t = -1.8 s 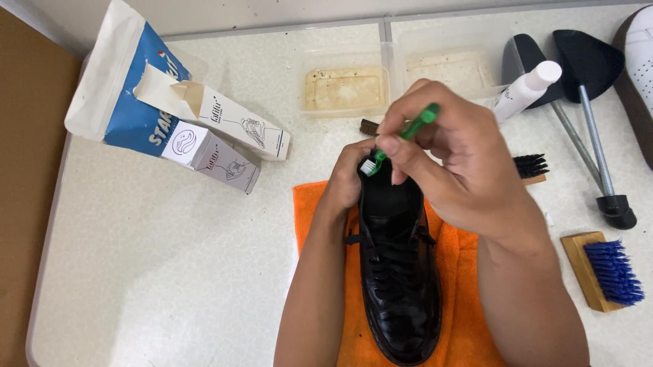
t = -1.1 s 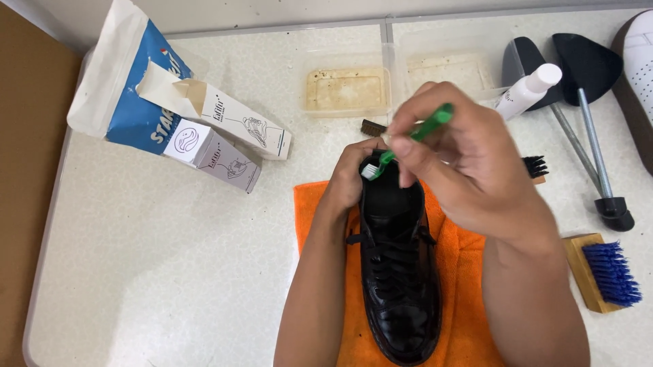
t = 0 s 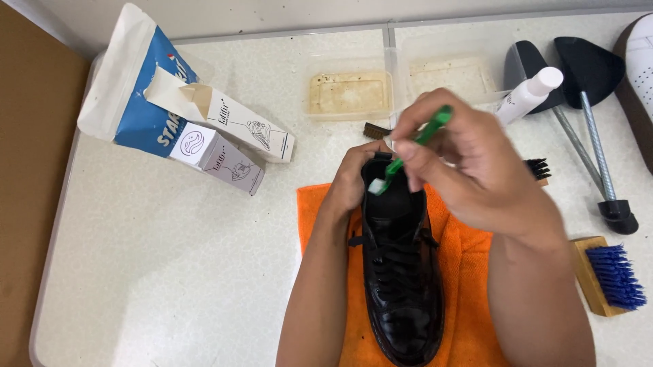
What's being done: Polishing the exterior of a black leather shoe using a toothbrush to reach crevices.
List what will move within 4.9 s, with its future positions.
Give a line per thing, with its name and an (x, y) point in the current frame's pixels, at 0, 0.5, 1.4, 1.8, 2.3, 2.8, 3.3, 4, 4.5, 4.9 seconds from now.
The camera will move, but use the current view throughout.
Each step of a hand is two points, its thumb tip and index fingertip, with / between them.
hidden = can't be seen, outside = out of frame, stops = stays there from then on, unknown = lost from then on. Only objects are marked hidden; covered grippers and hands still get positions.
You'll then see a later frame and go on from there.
green toothbrush: (410, 151) (388, 152) (412, 149) (414, 141) (426, 140) (415, 150) (419, 161) (443, 176) (433, 159) (401, 170)
right hand: (398, 149)/(394, 145) (375, 151)/(371, 147) (398, 129)/(399, 139) (402, 117)/(406, 126) (408, 116)/(408, 118) (392, 129)/(392, 123) (400, 164)/(399, 142) (412, 168)/(417, 151) (411, 124)/(416, 121) (376, 147)/(378, 142)

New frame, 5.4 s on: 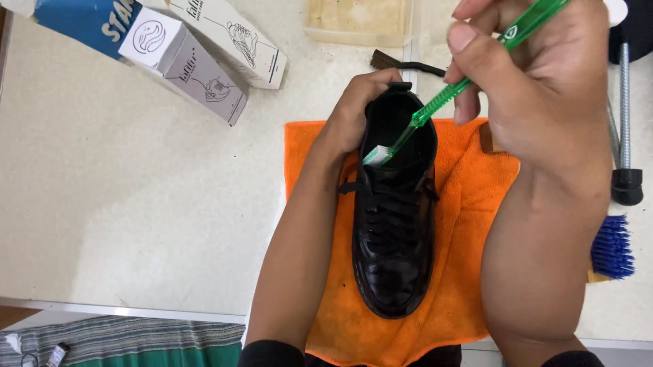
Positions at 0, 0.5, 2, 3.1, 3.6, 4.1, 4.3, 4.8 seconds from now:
green toothbrush: (449, 94) (443, 79) (425, 91) (479, 81) (459, 62) (482, 82) (469, 80) (474, 88)
left hand: (385, 89)/(387, 105) (385, 91)/(394, 108) (385, 91)/(387, 106) (382, 90)/(386, 102) (383, 88)/(410, 89) (384, 77)/(391, 90) (385, 76)/(392, 102) (389, 76)/(406, 92)
right hand: (442, 31)/(448, 27) (438, 44)/(439, 31) (417, 69)/(404, 121) (429, 78)/(417, 80) (412, 63)/(401, 64) (435, 72)/(431, 61) (432, 59)/(427, 58) (436, 68)/(425, 68)

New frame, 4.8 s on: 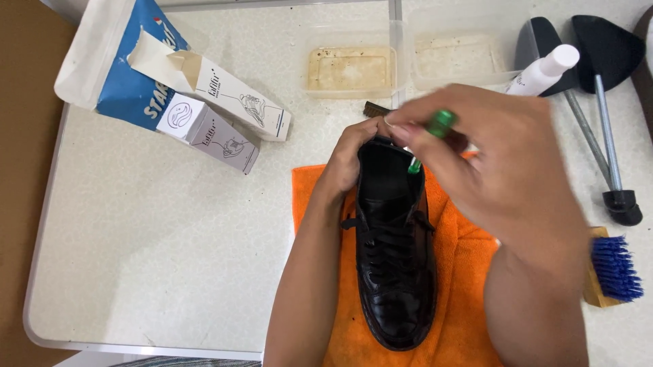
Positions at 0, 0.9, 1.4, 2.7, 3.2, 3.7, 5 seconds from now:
green toothbrush: (428, 142) (434, 145) (434, 137) (479, 237) (418, 154) (431, 144) (434, 156)
left hand: (376, 125)/(393, 137) (373, 133)/(382, 145) (375, 133)/(393, 141) (376, 134)/(393, 140) (372, 124)/(399, 127) (378, 123)/(390, 136) (380, 123)/(401, 133)
right hand: (396, 129)/(389, 128) (394, 132)/(384, 135) (417, 117)/(401, 121) (440, 245)/(416, 233) (383, 114)/(380, 125) (441, 109)/(418, 128) (478, 122)/(436, 127)

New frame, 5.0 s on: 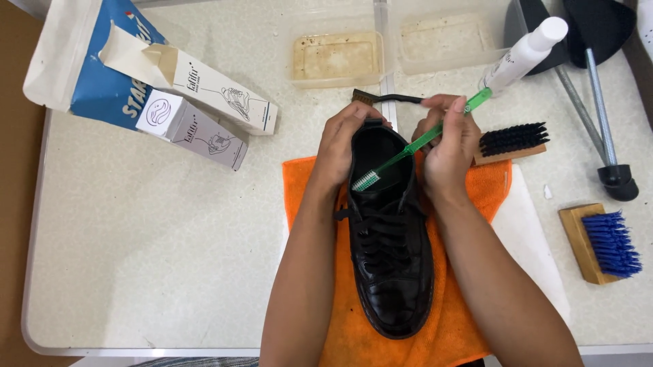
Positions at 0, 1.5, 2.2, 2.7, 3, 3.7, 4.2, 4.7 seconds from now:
green toothbrush: (421, 141) (406, 138) (424, 143) (443, 64) (416, 73) (416, 117) (408, 133) (414, 155)
left hand: (364, 110)/(386, 119) (361, 123)/(394, 124) (362, 115)/(387, 135) (359, 117)/(387, 132) (358, 117)/(386, 131) (361, 121)/(390, 133) (369, 123)/(391, 123) (366, 117)/(382, 123)
right hand: (463, 102)/(422, 111) (419, 120)/(405, 91) (431, 105)/(434, 115) (430, 105)/(429, 113) (430, 100)/(419, 92) (468, 87)/(458, 92) (449, 90)/(451, 92) (434, 99)/(428, 91)

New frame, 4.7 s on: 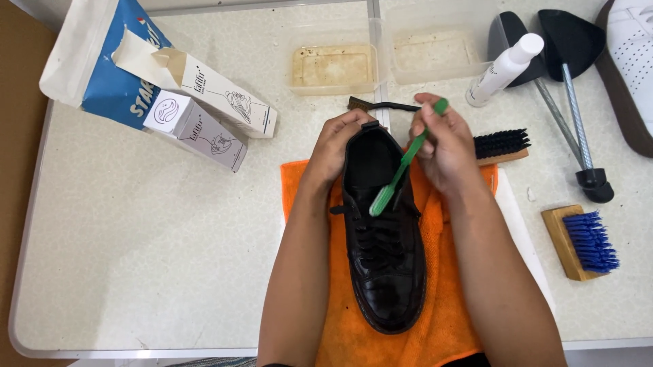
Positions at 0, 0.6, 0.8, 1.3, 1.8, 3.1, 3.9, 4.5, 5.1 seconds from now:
green toothbrush: (408, 157) (434, 148) (422, 146) (413, 145) (413, 148) (408, 158) (418, 151) (412, 156) (404, 164)
left hand: (364, 121)/(378, 127) (364, 114)/(357, 135) (405, 173)/(404, 161) (375, 188)/(392, 176) (376, 188)/(390, 176) (366, 187)/(381, 174) stops
right hand: (427, 105)/(421, 98) (454, 91)/(440, 84) (445, 91)/(432, 90) (438, 93)/(433, 103) (436, 95)/(432, 105) (426, 103)/(427, 111) (428, 101)/(428, 110) (428, 103)/(424, 111) (411, 117)/(411, 116)

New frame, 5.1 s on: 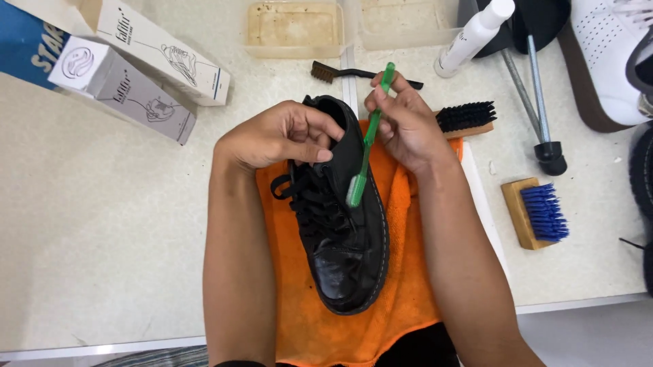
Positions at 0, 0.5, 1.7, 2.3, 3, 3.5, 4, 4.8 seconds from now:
green toothbrush: (370, 135) (372, 124) (365, 131) (366, 134) (407, 183) (384, 205) (391, 185) (421, 230)
black leather shoe: (340, 205) (340, 205) (340, 207) (341, 207) (340, 205) (342, 213) (340, 202) (362, 210)
left hand: (328, 158)/(344, 143) (321, 159)/(336, 140) (322, 157)/(338, 141) (323, 156)/(338, 140) (321, 160)/(335, 145) (328, 160)/(338, 148) (321, 157)/(329, 146) (360, 191)/(359, 158)
right hand: (377, 82)/(378, 82) (376, 79)/(381, 73) (364, 89)/(371, 87) (362, 93)/(370, 88) (416, 177)/(435, 174) (401, 221)/(384, 230) (396, 214)/(387, 175) (425, 260)/(415, 243)

